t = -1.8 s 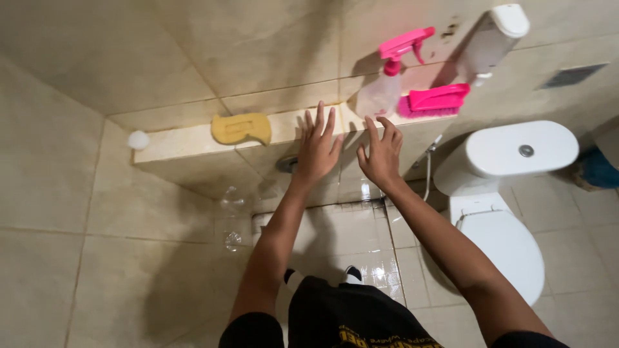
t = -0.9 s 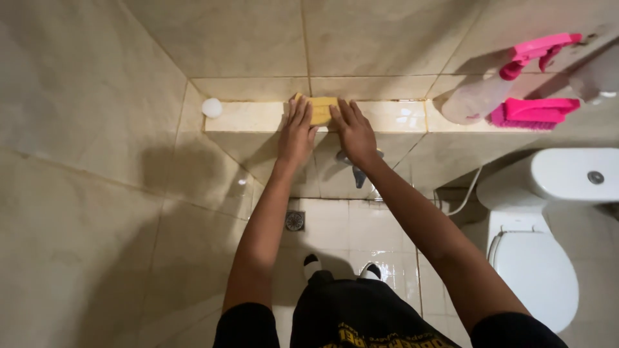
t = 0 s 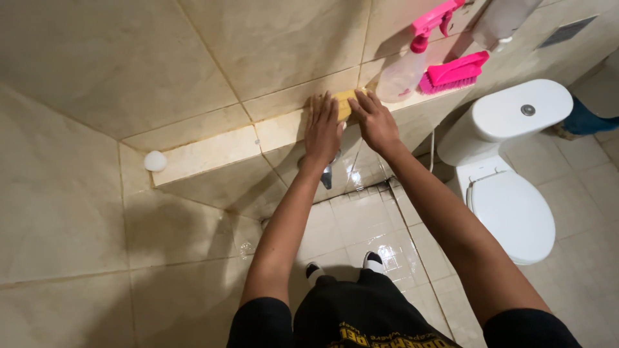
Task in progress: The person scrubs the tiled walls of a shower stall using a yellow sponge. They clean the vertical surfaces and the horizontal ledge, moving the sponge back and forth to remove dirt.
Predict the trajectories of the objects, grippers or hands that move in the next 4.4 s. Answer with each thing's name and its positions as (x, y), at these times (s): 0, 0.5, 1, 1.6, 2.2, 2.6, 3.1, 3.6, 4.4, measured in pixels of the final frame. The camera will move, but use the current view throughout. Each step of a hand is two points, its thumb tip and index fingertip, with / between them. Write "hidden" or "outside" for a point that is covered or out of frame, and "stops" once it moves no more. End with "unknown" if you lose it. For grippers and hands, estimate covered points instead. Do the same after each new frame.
yellow sponge: (341, 104) (331, 110) (271, 133) (213, 148) (232, 142) (295, 120) (350, 105) (342, 106) (236, 143)
left hand: (343, 124)/(334, 97) (333, 130)/(328, 108) (277, 151)/(268, 131) (222, 163)/(212, 144) (241, 157)/(229, 138) (301, 135)/(293, 114) (353, 124)/(350, 102) (342, 125)/(338, 105) (243, 158)/(234, 139)
right hand: (362, 115)/(350, 98) (345, 124)/(339, 104) (288, 143)/(278, 125) (233, 156)/(221, 140) (260, 147)/(245, 133) (320, 129)/(308, 114) (372, 116)/(363, 100) (359, 117)/(350, 101) (259, 149)/(245, 134)

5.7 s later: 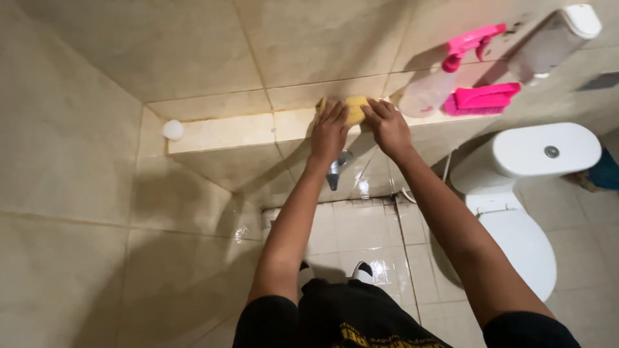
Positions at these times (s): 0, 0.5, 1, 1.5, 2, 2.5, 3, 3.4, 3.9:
yellow sponge: (351, 109) (365, 110) (362, 119) (358, 118) (358, 118) (356, 118) (358, 116) (363, 125) (360, 120)
left hand: (349, 127)/(347, 107) (360, 128)/(361, 110) (356, 134)/(358, 119) (359, 138)/(359, 112) (355, 134)/(361, 114) (354, 129)/(360, 116) (354, 123)/(359, 113) (356, 135)/(361, 120) (359, 136)/(362, 113)
right hand: (372, 120)/(363, 105) (384, 123)/(376, 109) (383, 129)/(376, 117) (371, 135)/(365, 110) (372, 131)/(365, 112) (371, 125)/(364, 115) (373, 124)/(364, 113) (374, 137)/(368, 118) (370, 134)/(366, 112)

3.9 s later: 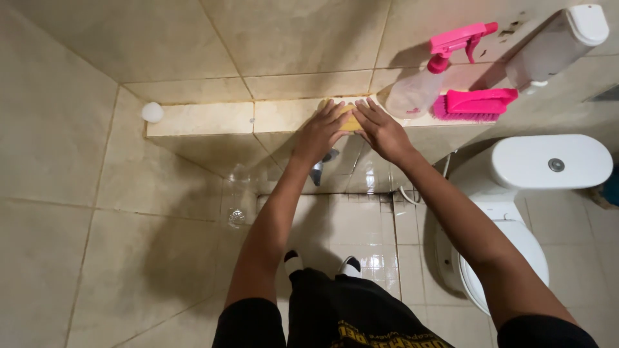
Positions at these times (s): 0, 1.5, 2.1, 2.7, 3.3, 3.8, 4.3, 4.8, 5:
yellow sponge: (348, 118) (346, 119) (346, 122) (346, 116) (350, 104) (347, 99) (335, 104) (289, 106) (271, 107)
left hand: (347, 134)/(351, 111) (345, 132)/(350, 117) (344, 130)/(351, 117) (345, 123)/(350, 110) (338, 118)/(347, 98) (338, 113)/(347, 95) (327, 118)/(337, 103) (288, 117)/(292, 104) (270, 118)/(275, 105)
right hand: (358, 134)/(353, 110) (359, 129)/(354, 118) (357, 130)/(352, 119) (356, 126)/(352, 110) (365, 118)/(357, 98) (361, 113)/(352, 94) (346, 119)/(341, 99) (302, 119)/(294, 100) (284, 118)/(275, 101)

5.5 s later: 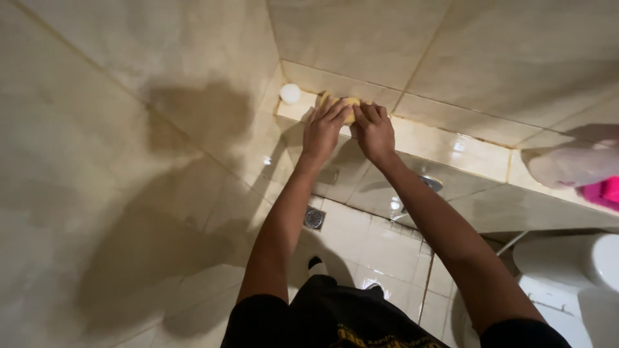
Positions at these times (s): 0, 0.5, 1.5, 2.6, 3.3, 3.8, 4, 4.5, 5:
yellow sponge: (347, 108) (329, 106) (404, 136) (468, 165) (478, 162) (476, 159) (475, 154) (473, 150) (472, 149)
left hand: (337, 120)/(349, 106) (321, 120)/(332, 103) (395, 147)/(407, 134) (456, 172)/(470, 164) (469, 176)/(481, 159) (464, 167)/(480, 155) (466, 160)/(481, 150) (473, 151)/(480, 141) (461, 158)/(476, 148)
right hand: (357, 124)/(354, 104) (342, 121)/(338, 103) (420, 154)/(417, 138) (488, 185)/(486, 170) (490, 181)/(492, 167) (488, 173)/(489, 160) (485, 168)/(485, 153) (481, 159)/(482, 142) (484, 166)/(485, 151)

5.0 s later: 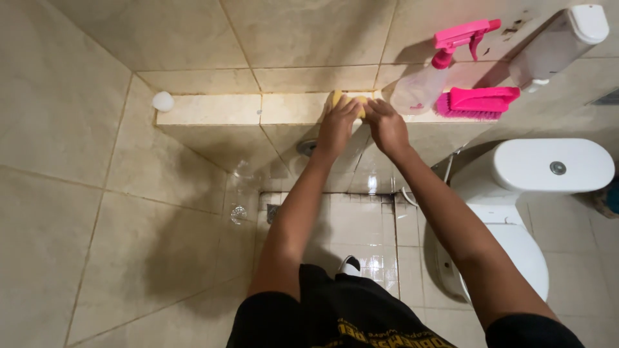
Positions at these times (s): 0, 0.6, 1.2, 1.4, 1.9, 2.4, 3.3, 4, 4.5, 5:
yellow sponge: (355, 105) (353, 119) (353, 103) (354, 102) (349, 120) (352, 107) (345, 111) (328, 104) (261, 108) (216, 108)
left hand: (352, 117)/(360, 104) (348, 133)/(358, 117) (348, 109)/(356, 97) (347, 109)/(356, 98) (345, 135)/(354, 120) (347, 115)/(354, 103) (345, 134)/(353, 113) (322, 120)/(331, 99) (258, 123)/(261, 105) (216, 121)/(216, 102)
right hand: (368, 118)/(363, 104) (370, 131)/(363, 118) (363, 113)/(359, 98) (364, 113)/(359, 99) (366, 132)/(360, 120) (361, 118)/(358, 104) (365, 123)/(359, 112) (340, 121)/(334, 98) (274, 123)/(261, 103) (226, 121)/(214, 102)

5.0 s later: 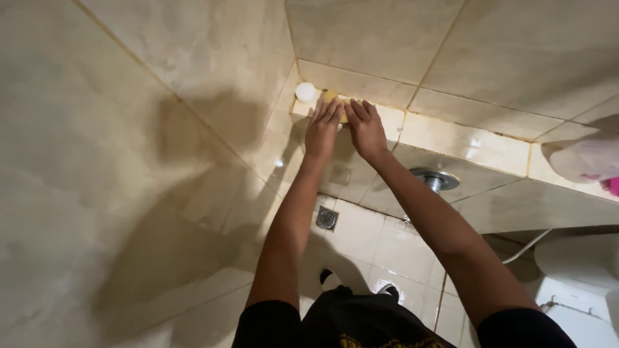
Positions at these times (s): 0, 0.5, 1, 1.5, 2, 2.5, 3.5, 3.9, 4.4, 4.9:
yellow sponge: (341, 108) (336, 101) (331, 103) (332, 121) (325, 138) (255, 111) outside outside outside outside
left hand: (334, 120)/(342, 103) (333, 112)/(338, 97) (329, 116)/(333, 102) (327, 138)/(333, 119) (327, 146)/(304, 122) (264, 134)/(235, 100) outside (226, 29)/outside outside outside
right hand: (348, 125)/(346, 104) (343, 118)/(341, 98) (345, 117)/(338, 102) (349, 128)/(339, 120) (343, 137)/(330, 130) (284, 115)/(249, 87) outside (246, 5)/outside outside outside

